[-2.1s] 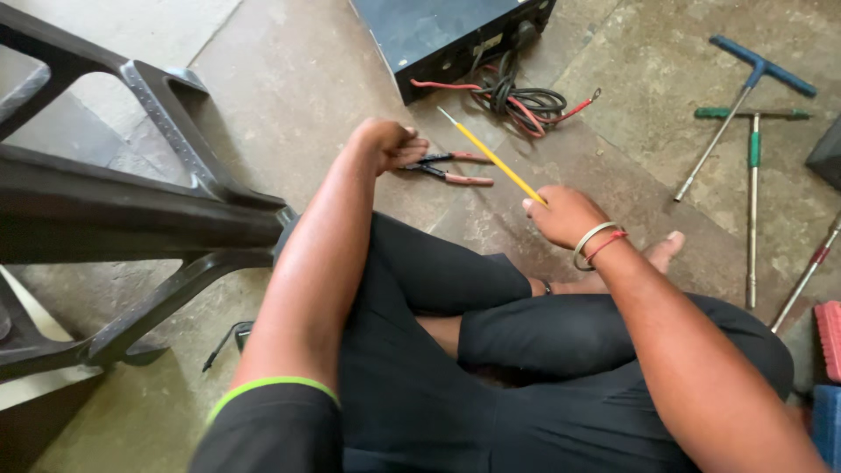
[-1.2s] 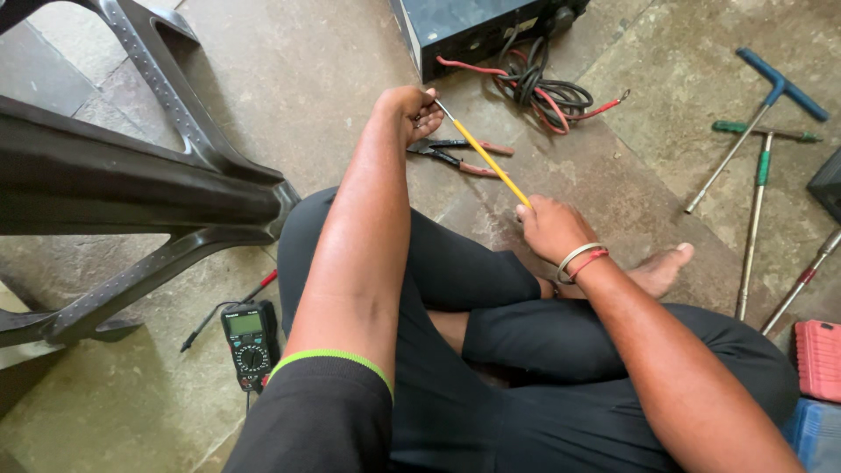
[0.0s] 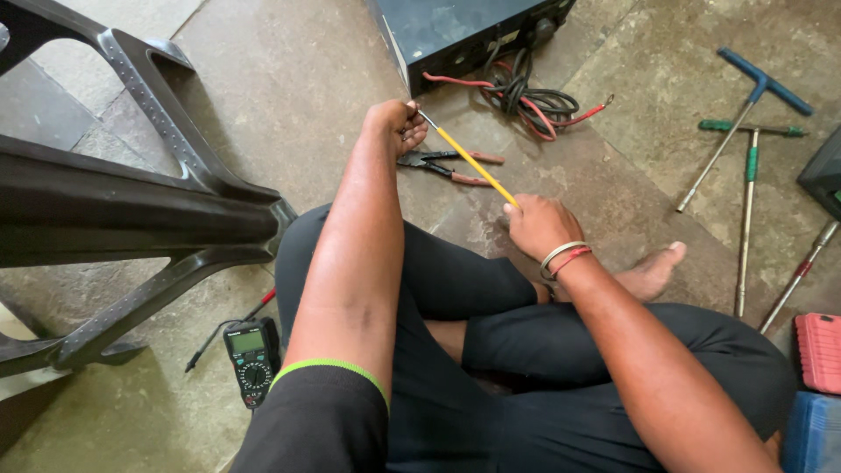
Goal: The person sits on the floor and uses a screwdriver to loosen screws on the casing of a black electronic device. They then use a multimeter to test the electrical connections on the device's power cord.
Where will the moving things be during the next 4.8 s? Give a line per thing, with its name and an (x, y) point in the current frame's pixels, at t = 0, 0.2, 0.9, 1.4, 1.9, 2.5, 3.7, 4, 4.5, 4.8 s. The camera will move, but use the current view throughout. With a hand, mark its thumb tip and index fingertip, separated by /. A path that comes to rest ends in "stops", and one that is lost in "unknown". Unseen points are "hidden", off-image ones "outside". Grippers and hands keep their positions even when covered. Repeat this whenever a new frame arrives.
long yellow screwdriver with green handle: (476, 166) (479, 166) (461, 174) (458, 170) (460, 168) (457, 174) (461, 169) stops
left hand: (412, 103)/(417, 112) (412, 104)/(418, 110) (411, 102)/(418, 106) (406, 109)/(413, 105) (408, 103)/(416, 102) (439, 133)/(441, 139) (447, 134)/(442, 139) (446, 129)/(427, 142) (451, 134)/(421, 139) (459, 141)/(435, 145)
right hand: (508, 207)/(518, 214) (510, 205)/(520, 210) (477, 213)/(484, 221) (475, 212)/(481, 222) (473, 212)/(480, 214) (471, 212)/(483, 214) (471, 210)/(487, 204) (469, 208)/(484, 202) (471, 203)/(481, 202) (478, 191)/(475, 205)

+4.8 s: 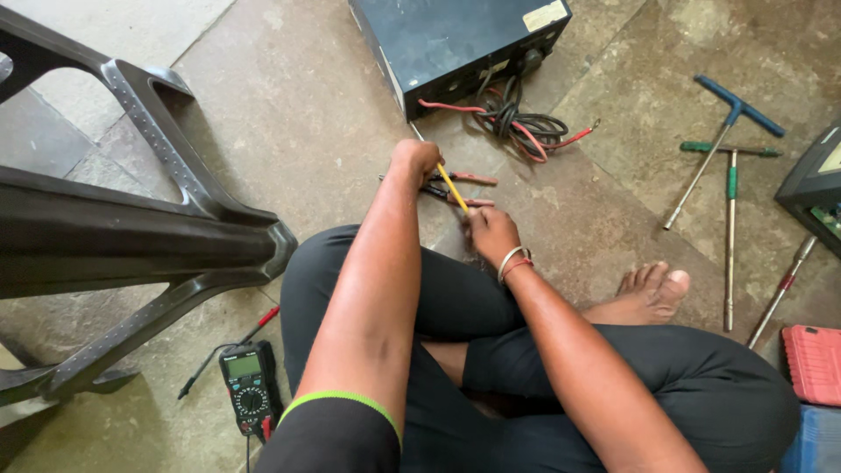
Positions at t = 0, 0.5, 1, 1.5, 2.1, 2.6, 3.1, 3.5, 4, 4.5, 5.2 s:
long yellow screwdriver with green handle: (451, 187) (453, 188) (450, 188) (451, 182) (448, 177) (446, 171) (443, 172) (443, 172) (451, 174) (543, 196) (485, 193)
left hand: (451, 161)/(426, 165) (447, 158)/(420, 162) (438, 158)/(423, 161) (441, 148)/(418, 152) (420, 124)/(413, 126) (417, 122)/(413, 124) (415, 118)/(410, 125) (414, 119)/(409, 124) (413, 115)/(419, 123) (446, 121)/(466, 101) (427, 114)/(435, 123)
right hand: (470, 211)/(468, 224) (462, 217)/(474, 223) (466, 209)/(467, 214) (470, 206)/(466, 225) (461, 204)/(461, 204) (463, 205)/(465, 216) (459, 197)/(457, 207) (459, 199)/(458, 209) (468, 197)/(469, 213) (558, 244)/(551, 233) (511, 236)/(510, 221)

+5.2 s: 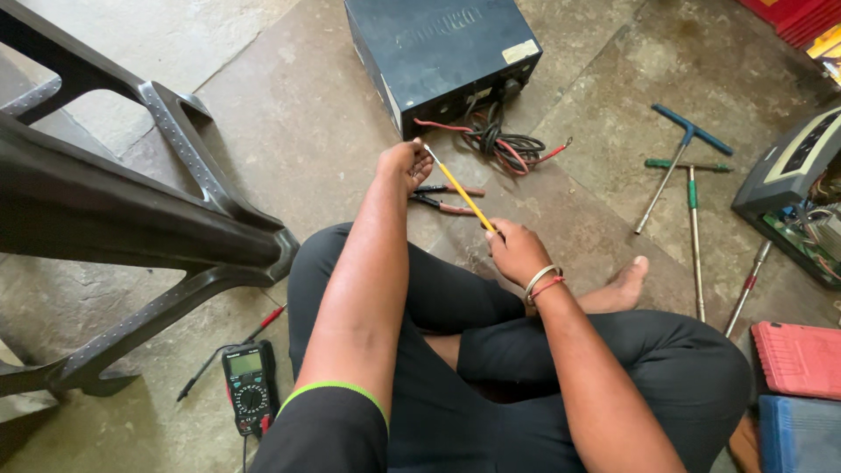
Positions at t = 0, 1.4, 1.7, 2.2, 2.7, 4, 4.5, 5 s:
long yellow screwdriver with green handle: (465, 197) (473, 204) (471, 203) (450, 200) (444, 186) (453, 198) stops
left hand: (417, 140)/(423, 147) (424, 145)/(427, 149) (419, 143)/(426, 144) (412, 140)/(414, 143) (401, 128)/(411, 124) (430, 151)/(429, 158) (429, 152)/(437, 162) (435, 150)/(439, 164)
right hand: (489, 234)/(488, 223) (498, 237)/(496, 224) (496, 237)/(495, 226) (470, 235)/(465, 228) (456, 220)/(452, 206) (459, 210)/(452, 217) stops

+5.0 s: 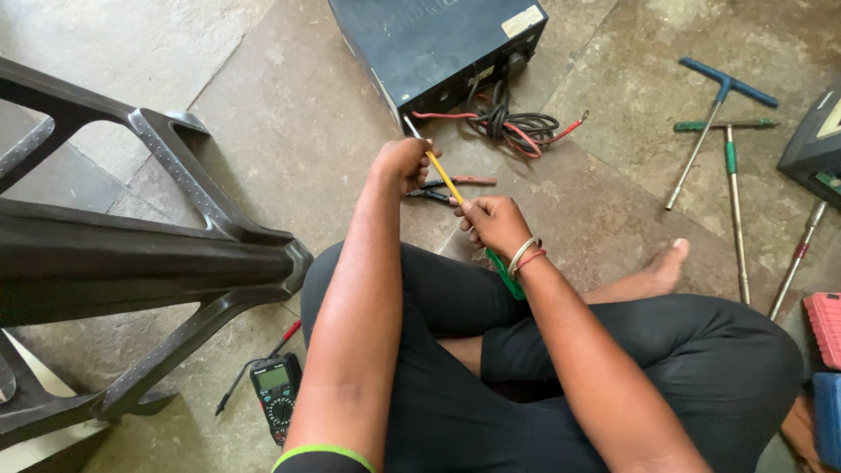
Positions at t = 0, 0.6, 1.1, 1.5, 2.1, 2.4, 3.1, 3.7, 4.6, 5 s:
long yellow screwdriver with green handle: (453, 191) (455, 191) (450, 191) (451, 194) (447, 193) (460, 207) (458, 207) (448, 202) (555, 130) (557, 131)
left hand: (431, 139)/(439, 153) (433, 142)/(427, 156) (431, 140)/(422, 156) (437, 151)/(426, 165) (430, 150)/(419, 165) (430, 143)/(423, 157) (421, 137)/(416, 149) (411, 127)/(403, 144) (469, 150)/(494, 106) (479, 136)/(495, 103)
right hand: (462, 204)/(457, 216) (464, 203)/(452, 205) (463, 203)/(455, 211) (463, 203)/(453, 209) (451, 212)/(453, 211) (482, 250)/(487, 235) (477, 238)/(478, 242) (476, 233)/(462, 252) (573, 215)/(578, 215) (574, 218)/(578, 218)

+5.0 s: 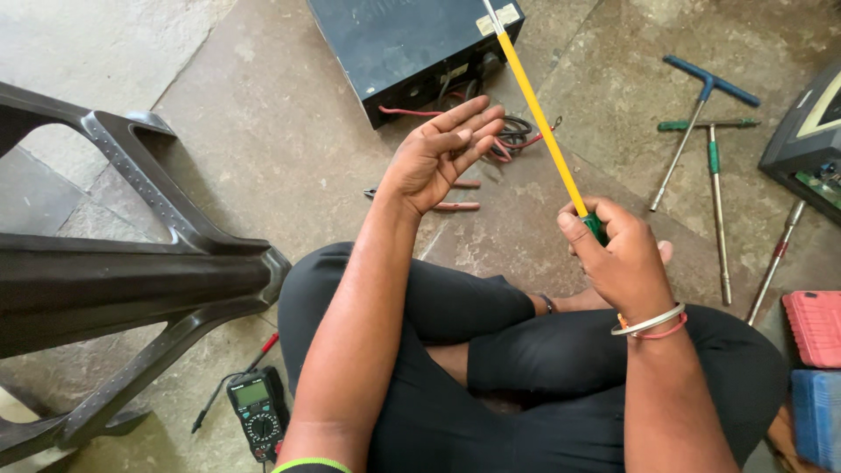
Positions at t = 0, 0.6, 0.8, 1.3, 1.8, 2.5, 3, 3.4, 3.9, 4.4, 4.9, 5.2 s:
long yellow screwdriver with green handle: (545, 129) (513, 193) (514, 193) (518, 198) (529, 180) (572, 151) (579, 141) stops
handful of small dark screws: (465, 142) (417, 140) (417, 140) (422, 143) (428, 137) hidden hidden hidden hidden hidden hidden hidden
left hand: (466, 133)/(482, 99) (406, 103)/(421, 87) (407, 102)/(422, 86) (413, 109)/(429, 92) (418, 109)/(432, 92) (466, 90)/(473, 98) (506, 99)/(512, 81) (516, 88)/(520, 73) (515, 91)/(519, 74) (519, 95)/(530, 96) (558, 109)/(562, 124) (559, 112)/(566, 127)
right hand: (561, 218)/(565, 217) (557, 251)/(558, 237) (561, 251)/(563, 234) (562, 252)/(563, 240) (583, 230)/(572, 218) (622, 199)/(620, 183) (611, 188)/(603, 184) (604, 188)/(596, 185) (600, 186)/(592, 182) (599, 195)/(608, 188) (597, 195)/(605, 189) (602, 190)/(605, 199)

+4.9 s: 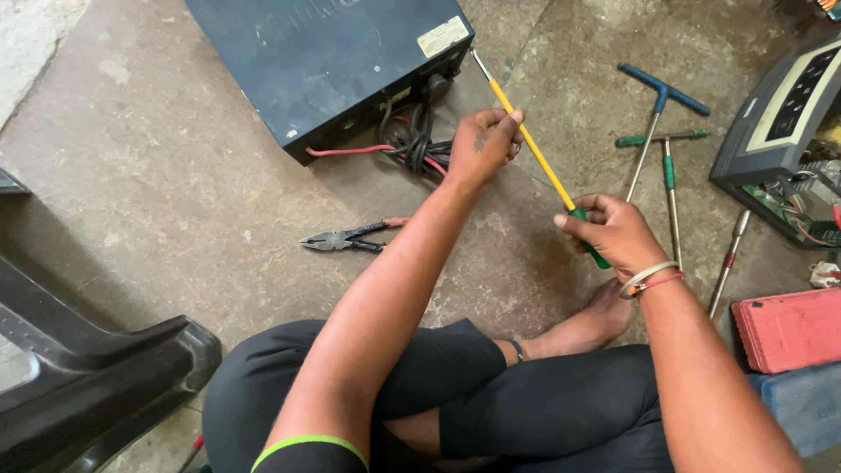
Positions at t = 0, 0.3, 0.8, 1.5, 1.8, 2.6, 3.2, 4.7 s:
long yellow screwdriver with green handle: (541, 159) (538, 155) (547, 157) (544, 152) (543, 155) (527, 150) (531, 147) (521, 128)
left hand: (519, 112)/(521, 127) (519, 115)/(526, 132) (525, 124)/(537, 135) (534, 127)/(537, 143) (539, 128)/(528, 150) (522, 118)/(515, 138) (531, 121)/(520, 144) (474, 58)/(465, 58)
right hand: (560, 221)/(566, 208) (564, 213)/(565, 219) (569, 202)/(568, 207) (558, 217)/(585, 201) (561, 204)/(574, 203) (537, 190)/(558, 183) (544, 182)/(554, 187) (542, 155)/(543, 187)

